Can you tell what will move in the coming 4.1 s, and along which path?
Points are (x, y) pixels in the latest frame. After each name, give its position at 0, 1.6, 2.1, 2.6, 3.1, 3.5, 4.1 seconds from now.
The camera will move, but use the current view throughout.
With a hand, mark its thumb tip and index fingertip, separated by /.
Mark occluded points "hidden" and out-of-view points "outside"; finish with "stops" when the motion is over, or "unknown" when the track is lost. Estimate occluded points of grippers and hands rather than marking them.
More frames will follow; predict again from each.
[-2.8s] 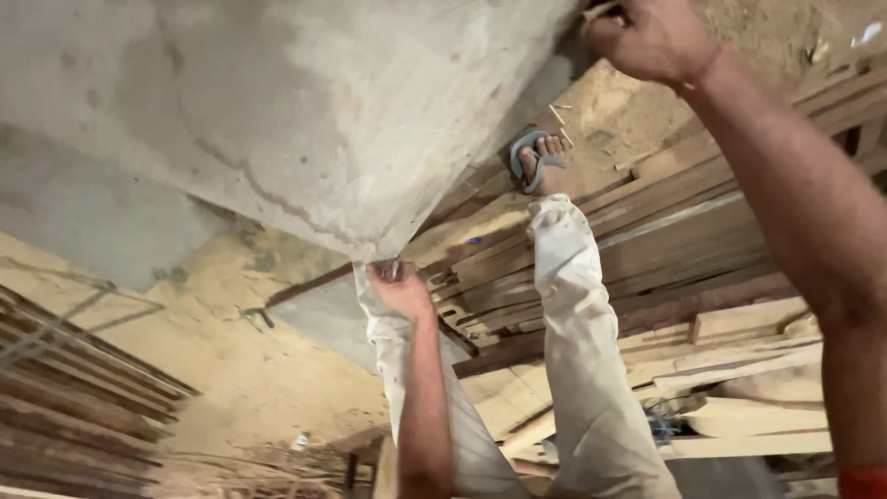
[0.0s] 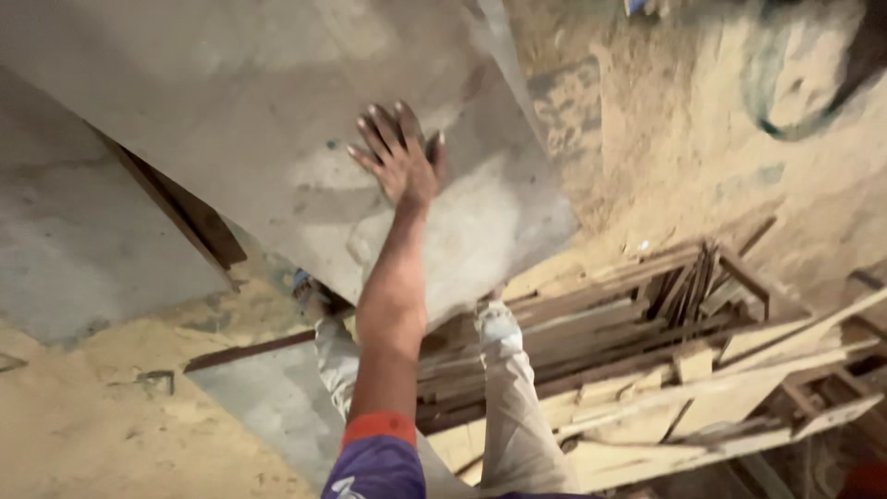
plywood panel with reddish-brown edge: (333, 111) (451, 240) stops
blue pneumatic nail gun with teal hose: hidden (482, 343) (482, 347) (603, 342) (570, 358) (518, 336) (390, 221)
right hand: (720, 125)/(701, 25) (488, 368)/(492, 334) (488, 376)/(492, 338) (584, 356)/(597, 343) (565, 359)/(586, 342) (535, 334)/(549, 313) (440, 217)/(443, 195)

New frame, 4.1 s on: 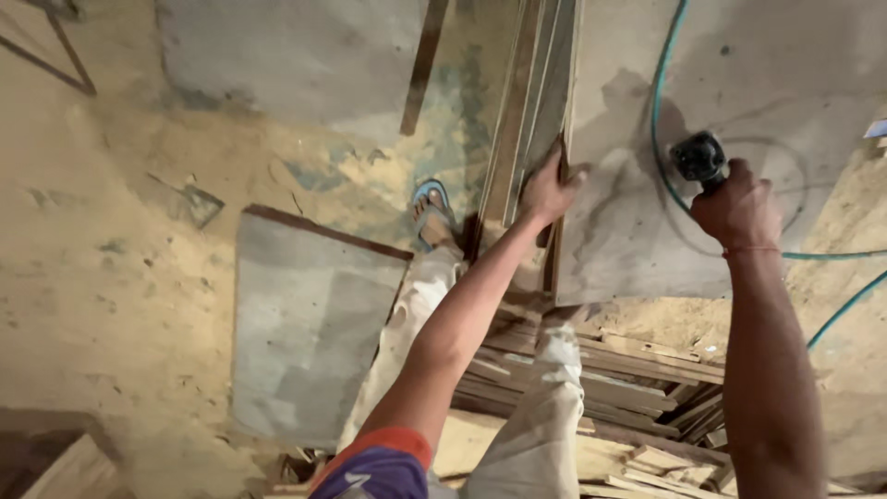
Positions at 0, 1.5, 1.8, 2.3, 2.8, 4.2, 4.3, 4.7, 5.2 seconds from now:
plywood panel with reddish-brown edge: (728, 111) (728, 111) outside outside outside outside outside outside outside
blue pneumatic nail gun with teal hose: (700, 159) outside outside outside outside stops
left hand: (585, 170)/(566, 132) outside outside outside outside outside outside outside outside
right hand: (713, 191)/(725, 173) outside outside outside outside outside outside outside outside

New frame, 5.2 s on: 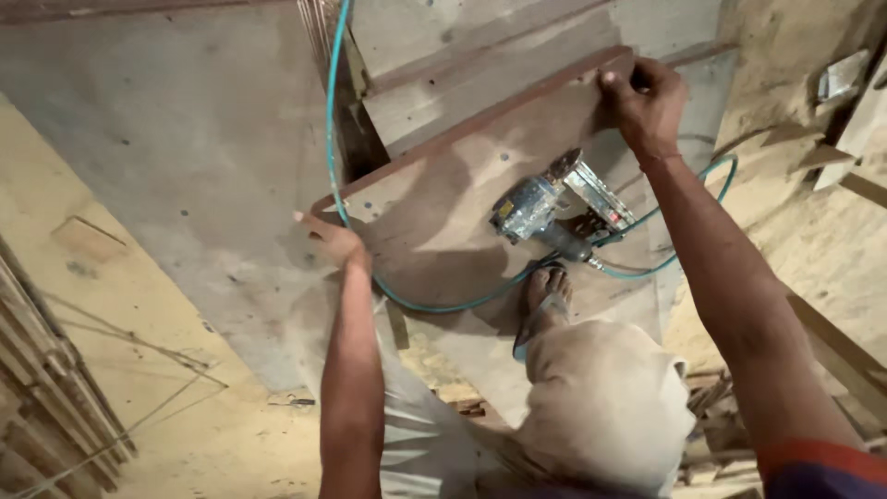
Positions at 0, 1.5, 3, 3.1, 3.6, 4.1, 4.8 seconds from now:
plywood panel with reddish-brown edge: (506, 243) (487, 233) stops
blue pneumatic nail gun with teal hose: (552, 208) (665, 135) (391, 261) (383, 240) (375, 226) (407, 225) (723, 263)
left hand: (293, 206)/(336, 216) (557, 48)/(543, 89) (324, 165)/(369, 170) (325, 167)/(369, 165) (325, 166)/(367, 165) (320, 168)/(364, 168) (304, 172)/(300, 173)
right hand: (604, 62)/(611, 52) (630, 180)/(642, 147) (440, 213)/(401, 208) (437, 199)/(402, 189) (444, 183)/(397, 177) (481, 180)/(414, 167) (728, 278)/(725, 251)

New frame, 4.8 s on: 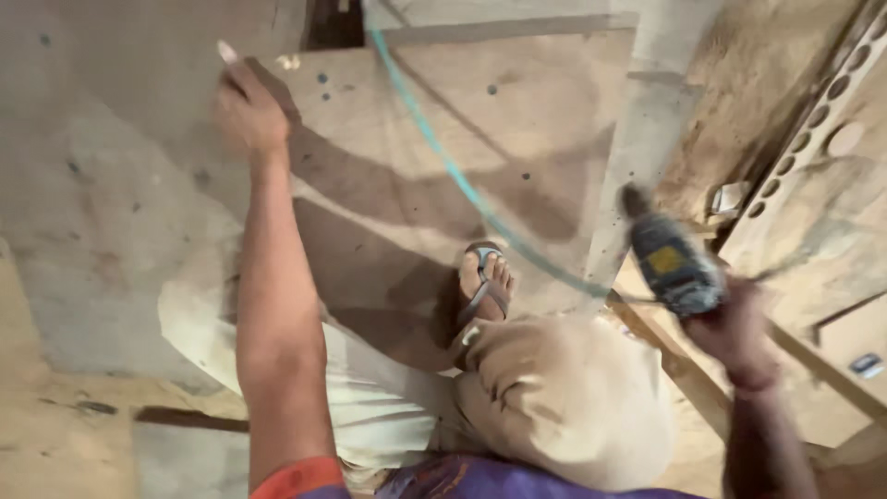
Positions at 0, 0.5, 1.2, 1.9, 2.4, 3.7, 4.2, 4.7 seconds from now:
blue pneumatic nail gun with teal hose: (671, 259) (600, 220) (558, 185) (472, 186) (476, 185) (547, 220) (481, 236) (485, 220)
left hand: (246, 39)/(237, 55) (294, 134)/(251, 116) (258, 128)/(282, 151) (266, 133)/(297, 164) (266, 130)/(297, 156) (268, 192)/(286, 218) (277, 187)/(303, 213) (287, 184)/(314, 209)
right hand: (665, 288)/(667, 259) (571, 250)/(577, 239) (546, 214)/(559, 212) (481, 224)/(484, 188) (486, 223)/(485, 183) (528, 242)/(534, 239) (499, 270)/(498, 246) (491, 252)/(500, 244)

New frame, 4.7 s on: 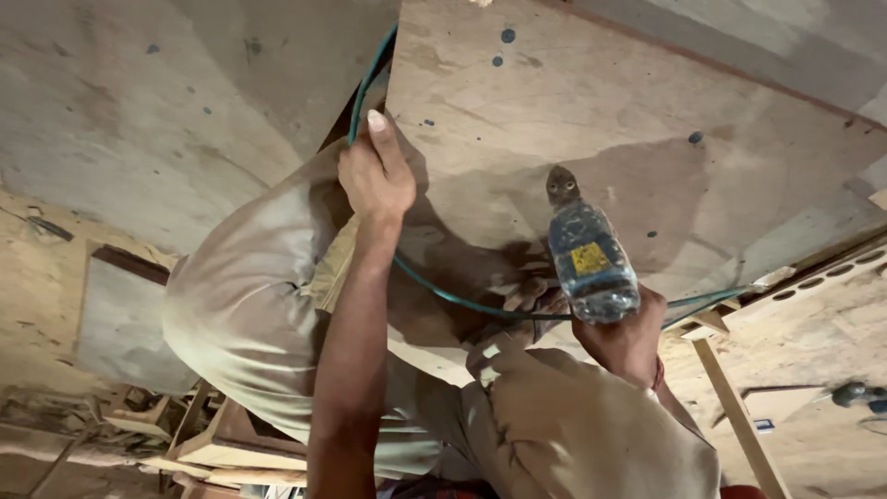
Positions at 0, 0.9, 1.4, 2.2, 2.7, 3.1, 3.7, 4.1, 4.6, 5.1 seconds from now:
blue pneumatic nail gun with teal hose: (588, 254) (612, 307) (566, 302) (550, 281) (651, 297) (646, 293) (598, 347) (580, 334) (589, 329) (565, 339)
left hand: (379, 116)/(391, 148) (357, 111)/(365, 140) (365, 111)/(378, 137) (379, 110)/(395, 125) (377, 143)/(368, 134) (373, 162)/(372, 167) (347, 192)/(350, 205) (344, 208)/(351, 230) (348, 210)/(354, 236) (356, 211)/(368, 229)
right hand: (578, 292)/(593, 289) (589, 331)/(597, 339) (561, 342)/(583, 303) (557, 321)/(571, 280) (619, 321)/(629, 313) (622, 313)/(631, 310) (564, 354)/(577, 339) (551, 346)/(559, 341) (559, 342)/(569, 333) (537, 357)/(553, 345)

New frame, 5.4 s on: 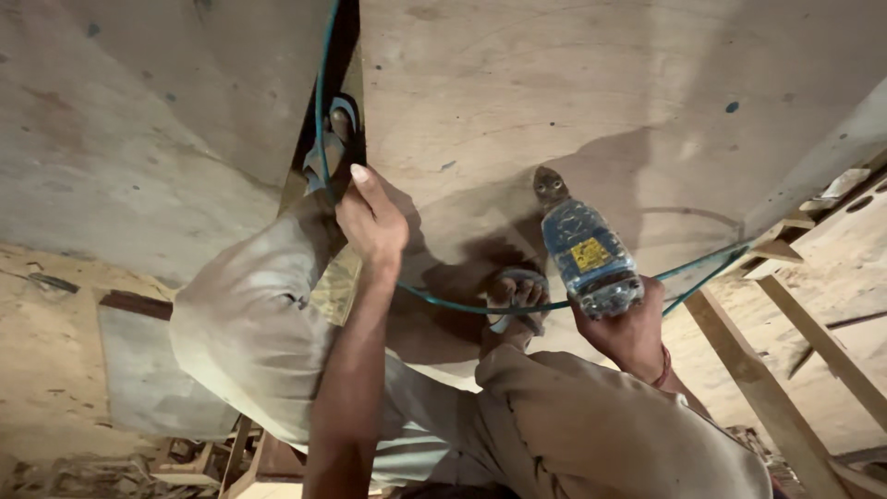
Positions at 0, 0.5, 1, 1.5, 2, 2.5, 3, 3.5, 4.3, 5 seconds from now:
blue pneumatic nail gun with teal hose: (586, 251) (588, 240) (611, 289) (636, 297) (626, 288) (618, 286) (594, 303) (554, 283) (548, 285) (534, 286)
left hand: (361, 167)/(380, 195) (363, 164)/(384, 194) (356, 165)/(373, 187) (341, 163)/(353, 193) (344, 165)/(355, 193) (341, 164)/(354, 195) (347, 164)/(365, 193) (360, 162)/(380, 189) stops
right hand: (570, 286)/(581, 280) (572, 276)/(583, 272) (588, 318)/(596, 315) (602, 312)/(609, 299) (598, 310)/(603, 300) (591, 308)/(596, 307) (578, 338)/(572, 328) (563, 323)/(566, 308) (558, 327)/(562, 293) (547, 330)/(551, 287)

